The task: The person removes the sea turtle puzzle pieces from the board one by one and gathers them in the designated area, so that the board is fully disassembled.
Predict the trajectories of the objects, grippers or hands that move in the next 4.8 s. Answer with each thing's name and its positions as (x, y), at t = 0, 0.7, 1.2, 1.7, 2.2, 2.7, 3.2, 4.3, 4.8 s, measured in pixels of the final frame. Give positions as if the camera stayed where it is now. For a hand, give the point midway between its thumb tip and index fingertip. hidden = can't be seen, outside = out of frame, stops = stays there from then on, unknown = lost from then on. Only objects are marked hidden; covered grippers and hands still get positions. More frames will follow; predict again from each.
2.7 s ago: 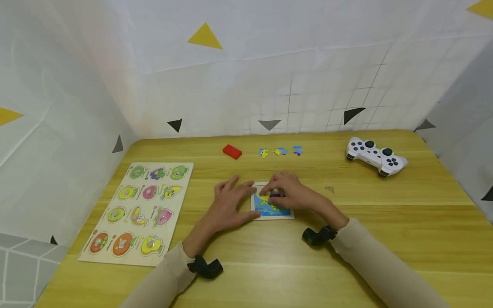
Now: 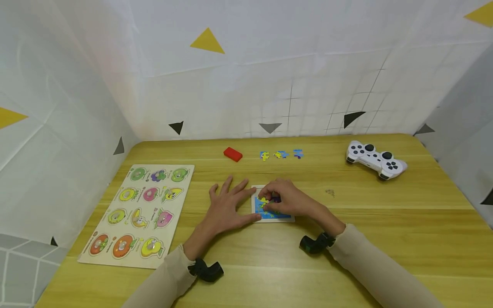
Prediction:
blue and yellow puzzle piece: (263, 202) (262, 200) (264, 196) (267, 187) (270, 176) (270, 172) (266, 170) stops
right hand: (266, 204) (267, 200) (269, 196) (273, 187) (276, 176) (276, 172) (272, 170) stops

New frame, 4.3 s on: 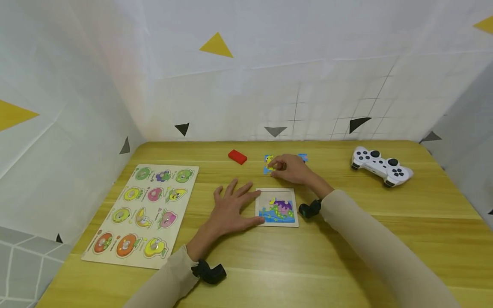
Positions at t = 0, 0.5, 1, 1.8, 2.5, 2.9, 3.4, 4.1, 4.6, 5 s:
right hand: (275, 171) (276, 170) (277, 167) (282, 188) (279, 205) stops

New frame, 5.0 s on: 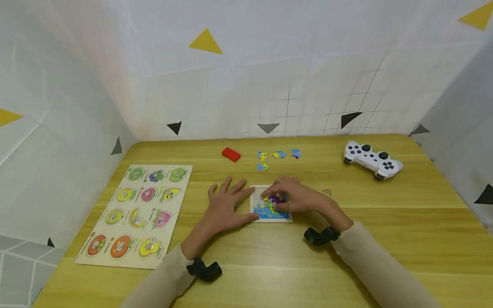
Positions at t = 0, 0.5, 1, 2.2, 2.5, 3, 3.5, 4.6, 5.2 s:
green, yellow and purple puzzle piece: (272, 202) (272, 201) (272, 201) (270, 198) (270, 198) (274, 191) (281, 182) (283, 173) (281, 172)
right hand: (272, 204) (273, 204) (273, 203) (272, 199) (273, 197) (278, 189) (286, 181) (287, 172) (285, 170)

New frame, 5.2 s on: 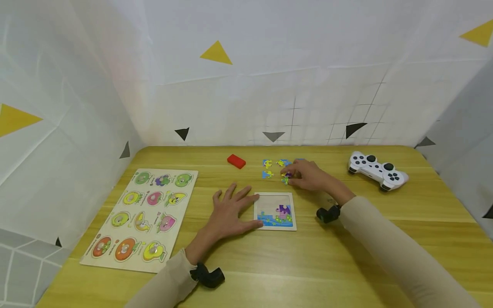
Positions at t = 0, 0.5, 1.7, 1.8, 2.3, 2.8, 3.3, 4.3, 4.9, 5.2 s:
right hand: (290, 177) (289, 177) (288, 176) (288, 175) (288, 174) (290, 179) (295, 184) (292, 198) (289, 209) (289, 212)

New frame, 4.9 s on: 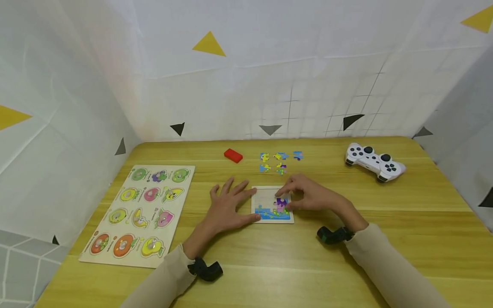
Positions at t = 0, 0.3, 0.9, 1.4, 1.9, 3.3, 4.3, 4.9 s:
purple and pink puzzle piece: (282, 204) (282, 203) (282, 203) (281, 204) (282, 203) (281, 202) (287, 193) (295, 185)
right hand: (287, 203) (286, 205) (286, 206) (286, 206) (285, 206) (285, 203) (291, 194) (299, 187)

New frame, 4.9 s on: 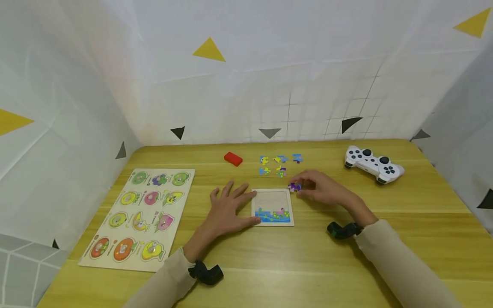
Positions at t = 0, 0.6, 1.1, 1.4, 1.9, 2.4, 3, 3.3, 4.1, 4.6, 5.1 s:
purple and pink puzzle piece: (295, 187) (299, 181) (300, 176) (299, 174) (298, 171) stops
right hand: (299, 189) (303, 181) (304, 177) (303, 175) (302, 172) (302, 170) (302, 170) (296, 180) (288, 205) (288, 209) (289, 211)

